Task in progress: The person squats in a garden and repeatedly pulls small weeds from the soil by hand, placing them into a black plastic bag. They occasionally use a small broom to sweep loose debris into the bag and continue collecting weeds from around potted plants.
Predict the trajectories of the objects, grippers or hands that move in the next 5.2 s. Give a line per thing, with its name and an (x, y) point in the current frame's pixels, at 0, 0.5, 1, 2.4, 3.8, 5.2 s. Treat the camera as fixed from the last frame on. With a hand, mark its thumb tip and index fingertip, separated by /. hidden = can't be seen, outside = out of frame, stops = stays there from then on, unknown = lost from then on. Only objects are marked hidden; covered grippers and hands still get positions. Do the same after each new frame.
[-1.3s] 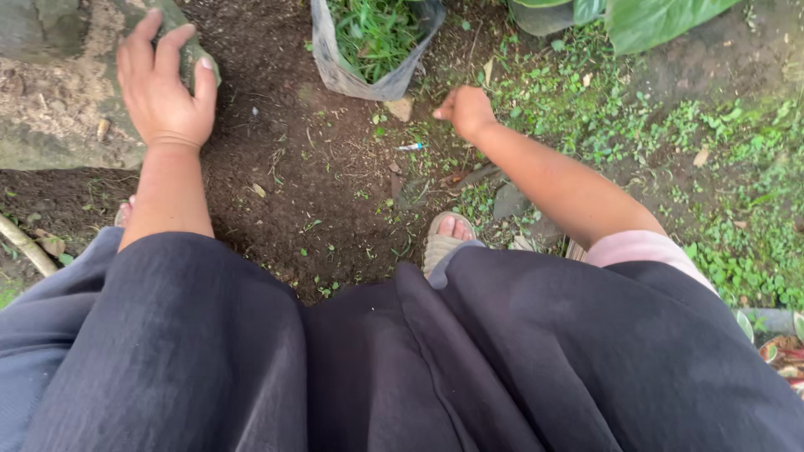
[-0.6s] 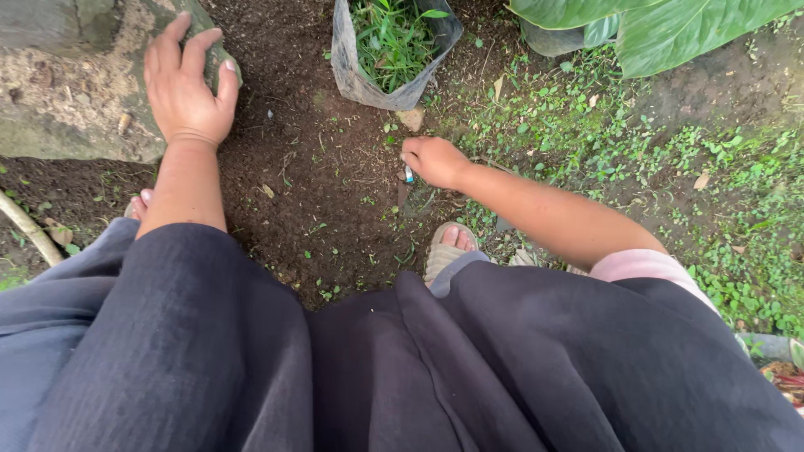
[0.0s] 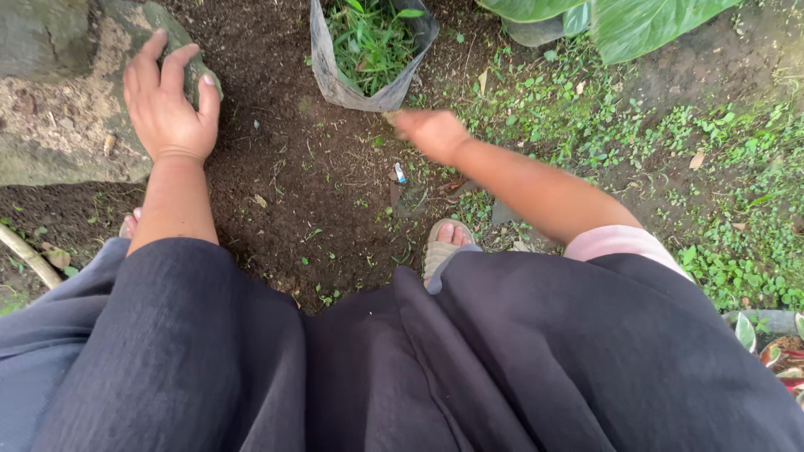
right hand: (412, 131)/(406, 127) (416, 121)/(423, 114) (410, 158)/(419, 154) (393, 126)/(407, 112) (506, 44)/(519, 50) (453, 89)/(451, 76)

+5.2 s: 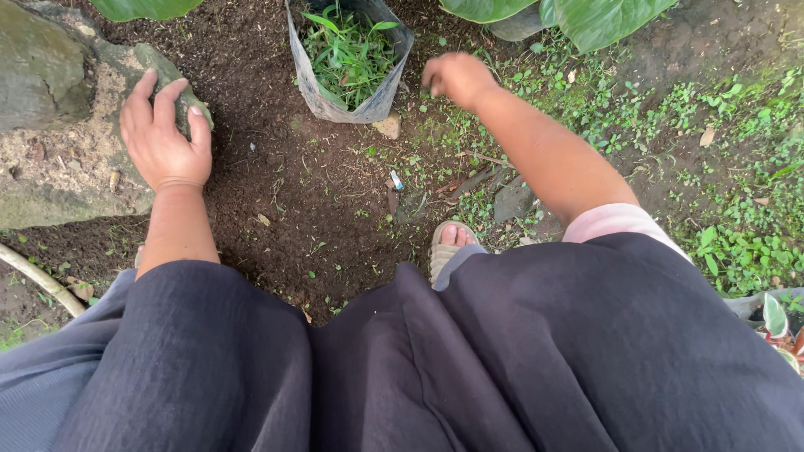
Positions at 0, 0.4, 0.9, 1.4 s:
right hand: (432, 95)/(429, 82) (434, 88)/(436, 77) (481, 122)/(492, 121) (514, 111)/(532, 113)

